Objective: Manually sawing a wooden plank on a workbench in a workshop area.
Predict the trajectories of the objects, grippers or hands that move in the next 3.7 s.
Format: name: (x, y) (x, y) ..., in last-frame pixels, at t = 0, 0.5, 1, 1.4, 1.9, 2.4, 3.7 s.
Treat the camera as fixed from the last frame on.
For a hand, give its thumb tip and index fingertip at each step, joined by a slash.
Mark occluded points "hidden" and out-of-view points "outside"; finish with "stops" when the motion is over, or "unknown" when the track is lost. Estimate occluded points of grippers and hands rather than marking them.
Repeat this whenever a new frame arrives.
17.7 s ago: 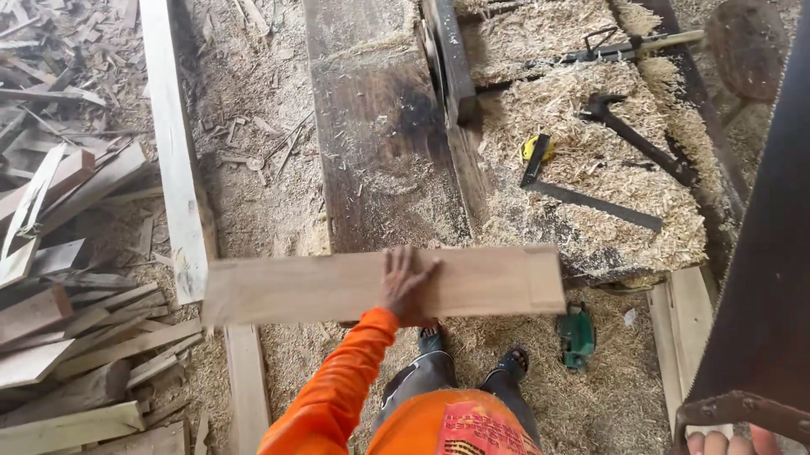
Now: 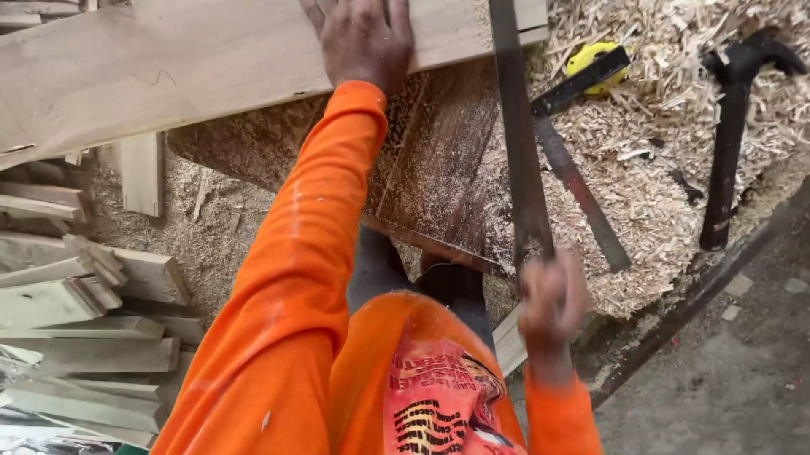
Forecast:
hand saw: (516, 114) (511, 61) (500, 30) outside (497, 5) (499, 48) (479, 21)
right hand: (552, 254)/(533, 259) (536, 188)/(531, 181) (528, 94)/(510, 109) (529, 89)/(525, 83) (522, 115)/(521, 127) (536, 178)/(531, 189) (520, 34)/(506, 72)

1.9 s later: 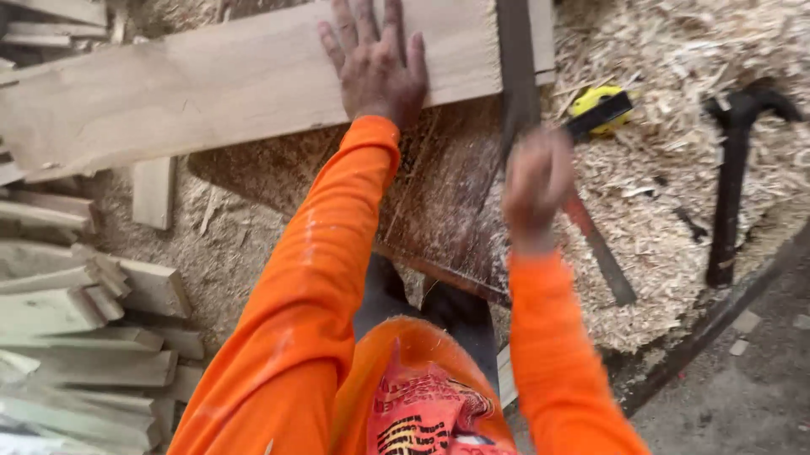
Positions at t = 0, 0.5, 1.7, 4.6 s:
hand saw: (516, 44) (516, 83) (498, 58) (499, 60)
left hand: (414, 29)/outside (414, 28)/outside (404, 35)/(388, 37) (402, 35)/(386, 30)
right hand: (539, 148)/(537, 159) (552, 208)/(546, 218) (538, 72)/(523, 106) (526, 73)/(506, 87)

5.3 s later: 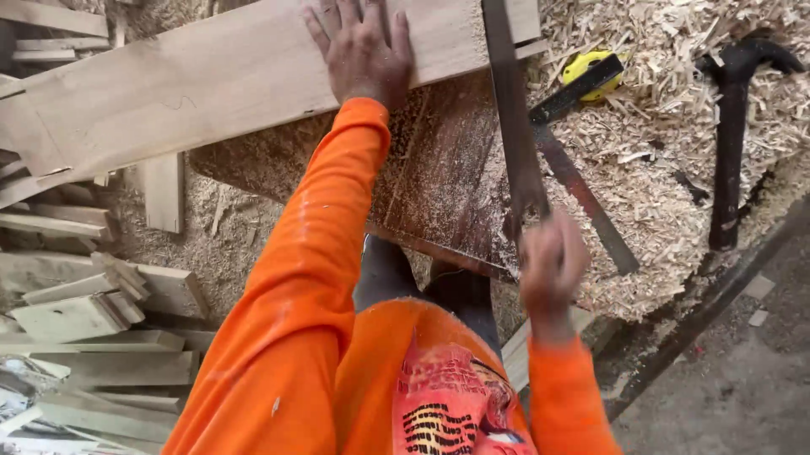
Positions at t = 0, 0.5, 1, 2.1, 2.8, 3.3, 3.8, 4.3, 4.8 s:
hand saw: (508, 88) (501, 39) (491, 17) (491, 13) (496, 45) outside outside (495, 83) (488, 41)
wide pale wooden plank: (266, 73) (263, 70) (260, 65) (266, 72) (263, 73) outside (223, 89) (261, 56) (277, 58)
left hand: (396, 13)/outside (396, 7)/outside (401, 7)/(383, 29) (388, 7)/outside (392, 14)/(378, 32) outside (388, 16)/outside (388, 1)/outside (389, 13)/outside
right hand: (552, 230)/(540, 251) (536, 118)/(525, 141) (516, 14)/(499, 37) (524, 22)/(509, 61) (522, 103)/(514, 124) (541, 61)/(523, 75) (507, 114)/(494, 103) (544, 287)/(539, 268) (522, 171)/(510, 183)

